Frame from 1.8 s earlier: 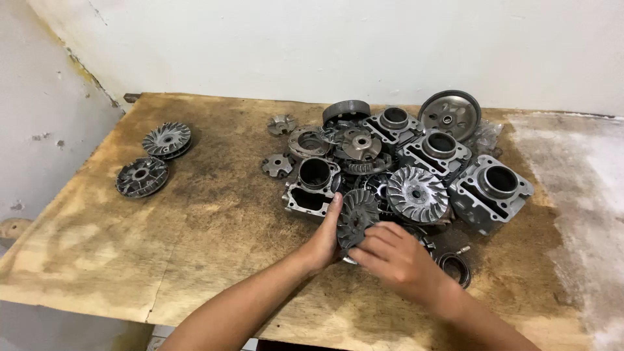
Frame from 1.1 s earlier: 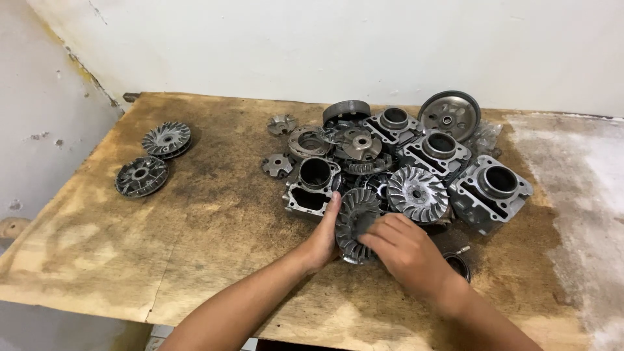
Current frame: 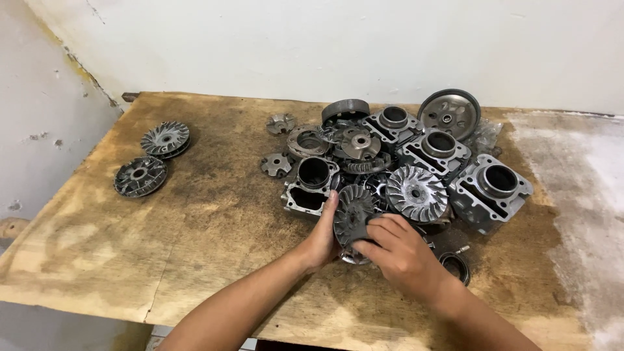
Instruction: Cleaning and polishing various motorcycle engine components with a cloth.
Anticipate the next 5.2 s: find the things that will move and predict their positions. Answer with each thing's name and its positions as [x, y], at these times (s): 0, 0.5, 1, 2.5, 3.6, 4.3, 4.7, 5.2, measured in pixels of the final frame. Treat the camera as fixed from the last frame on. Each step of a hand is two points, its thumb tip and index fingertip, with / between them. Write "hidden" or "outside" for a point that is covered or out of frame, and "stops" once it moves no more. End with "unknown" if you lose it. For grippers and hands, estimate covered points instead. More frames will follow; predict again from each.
small dark grey abrasive cloth: [360, 233] [359, 230] [364, 218] [359, 238] [356, 238] [353, 245] [360, 237] [355, 253]
left hand: [331, 192]/[375, 201] [327, 194]/[373, 205] [329, 198]/[341, 190] [326, 191]/[373, 207] [327, 191]/[368, 223] [330, 193]/[355, 196] [334, 192]/[374, 226] [331, 194]/[376, 227]
right hand: [363, 246]/[356, 242] [369, 235]/[358, 234] [370, 232]/[361, 227] [371, 249]/[358, 242] [366, 247]/[356, 240] [362, 249]/[357, 250] [367, 250]/[360, 241] [366, 255]/[361, 258]

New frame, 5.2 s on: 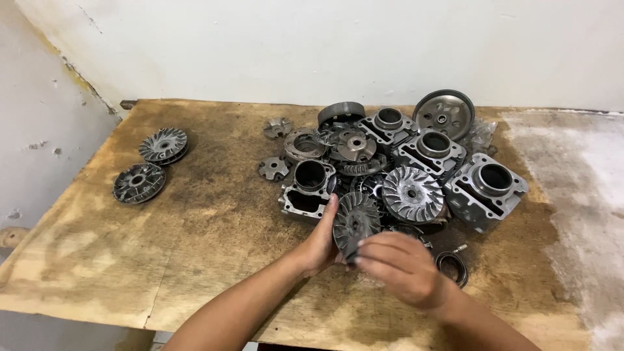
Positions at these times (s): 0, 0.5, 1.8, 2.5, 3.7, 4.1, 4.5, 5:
small dark grey abrasive cloth: [352, 253] [363, 236] [350, 250] [369, 232] [352, 242] [355, 225] [362, 238] [347, 252]
left hand: [327, 196]/[373, 227] [322, 192]/[371, 222] [323, 192]/[334, 189] [323, 187]/[372, 218] [325, 189]/[370, 230] [327, 190]/[373, 222] [325, 188]/[368, 233] [333, 193]/[370, 236]
right hand: [363, 256]/[359, 258] [368, 251]/[365, 246] [356, 247]/[352, 248] [375, 235]/[372, 232] [364, 250]/[360, 248] [363, 256]/[359, 256] [364, 261]/[365, 261] [357, 265]/[351, 264]

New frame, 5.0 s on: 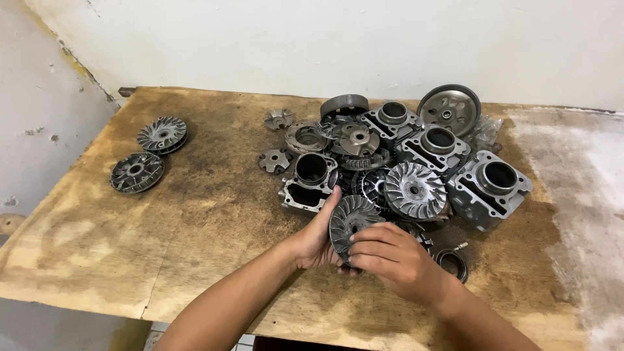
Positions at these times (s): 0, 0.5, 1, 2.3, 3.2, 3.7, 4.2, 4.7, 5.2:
dark grey finned pulley disc: [355, 229] [353, 229] [355, 229] [354, 221] [338, 206] [348, 214] stops
small dark grey abrasive cloth: [349, 249] [364, 240] [357, 244] [380, 229] [373, 220] [370, 218] [369, 218] [372, 219] [376, 211]
left hand: [336, 188]/[372, 233] [333, 185]/[369, 232] [337, 188]/[373, 235] [323, 184]/[372, 199] [312, 207]/[343, 194] [335, 227]/[358, 180] stops
right hand: [359, 262]/[353, 261] [369, 255]/[352, 242] [366, 253]/[354, 246] [386, 237]/[386, 238] [379, 226]/[371, 215] [379, 225]/[372, 219] [379, 224]/[371, 219] [379, 225]/[374, 221] [382, 219]/[377, 215]

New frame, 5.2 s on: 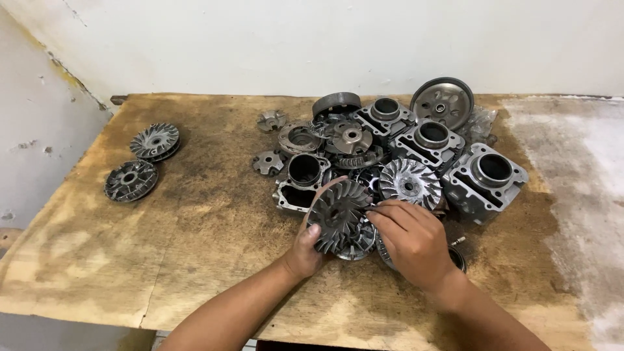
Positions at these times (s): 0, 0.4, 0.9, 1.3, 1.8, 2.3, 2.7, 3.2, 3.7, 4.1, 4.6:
dark grey finned pulley disc: [338, 214] [340, 215] [344, 217] [339, 212] [347, 219] [346, 220] [354, 223] [346, 216] [349, 218] [352, 220] [347, 219]
small dark grey abrasive cloth: [369, 209] [367, 210] [365, 210] [373, 209] [369, 210] [371, 211] [368, 213] [376, 206] [375, 208] [372, 209] [386, 206]
left hand: [323, 225]/[345, 178] [325, 223]/[346, 179] [329, 228]/[353, 182] [322, 218]/[346, 176] [330, 219]/[353, 179] [325, 219]/[354, 181] [342, 224]/[361, 196] [316, 197]/[346, 189] [328, 202]/[352, 195] [336, 204]/[358, 199] [315, 187]/[349, 189]
right hand: [375, 216]/[370, 212] [374, 219]/[368, 216] [374, 219]/[368, 216] [386, 211]/[378, 213] [378, 214]/[370, 216] [380, 212]/[374, 215] [375, 216]/[369, 218] [387, 209]/[383, 213] [384, 208]/[380, 213] [379, 211]/[374, 213] [395, 205]/[389, 205]

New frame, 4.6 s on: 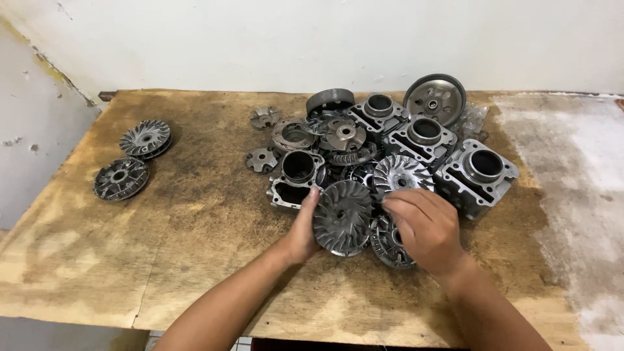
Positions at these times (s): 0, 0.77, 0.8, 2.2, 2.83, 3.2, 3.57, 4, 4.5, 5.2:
small dark grey abrasive cloth: [381, 202] [371, 206] [370, 207] [385, 208] [370, 208] [372, 209] [372, 211] [389, 197] [372, 208] [367, 215]
left hand: [311, 184]/[344, 185] [313, 191]/[343, 190] [314, 192]/[343, 191] [308, 179]/[346, 179] [311, 189]/[342, 189] [317, 188]/[349, 187] [315, 193]/[346, 197] [306, 185]/[340, 187] [323, 193]/[353, 197] [328, 194]/[359, 207]
right hand: [390, 202]/[384, 201] [379, 204]/[374, 207] [379, 205]/[374, 208] [389, 205]/[388, 208] [380, 204]/[376, 208] [380, 205]/[378, 210] [381, 208]/[376, 213] [401, 199]/[397, 202] [380, 206]/[376, 210] [376, 211]/[374, 218]

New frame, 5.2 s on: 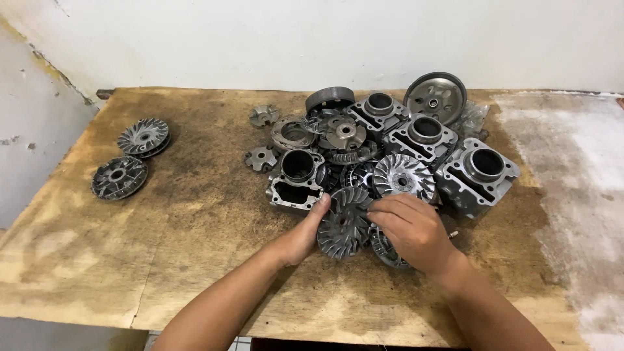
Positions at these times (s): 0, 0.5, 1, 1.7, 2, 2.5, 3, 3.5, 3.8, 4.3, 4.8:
dark grey finned pulley disc: [345, 222] [348, 212] [348, 208] [343, 205] [341, 204] [341, 204] [344, 206] [349, 210] [348, 210] [345, 210] [349, 213]
small dark grey abrasive cloth: [365, 213] [370, 207] [387, 205] [372, 202] [371, 199] [373, 198] [374, 201] [371, 200] [371, 201] [386, 192] [376, 197]
left hand: [325, 191]/[356, 204] [327, 190]/[357, 192] [324, 184]/[356, 187] [343, 218]/[348, 218] [337, 218]/[350, 211] [344, 212]/[345, 224] [350, 218]/[353, 218] [346, 227]/[351, 233] [345, 227]/[349, 235] [348, 220]/[351, 213] [342, 229]/[351, 199]
right hand: [374, 208]/[372, 215] [375, 205]/[373, 210] [388, 202]/[392, 204] [381, 202]/[377, 205] [382, 201]/[378, 203] [385, 199]/[378, 200] [385, 201]/[378, 202] [380, 202]/[374, 205] [385, 200]/[376, 205] [395, 193]/[390, 196] [384, 197]/[382, 200]

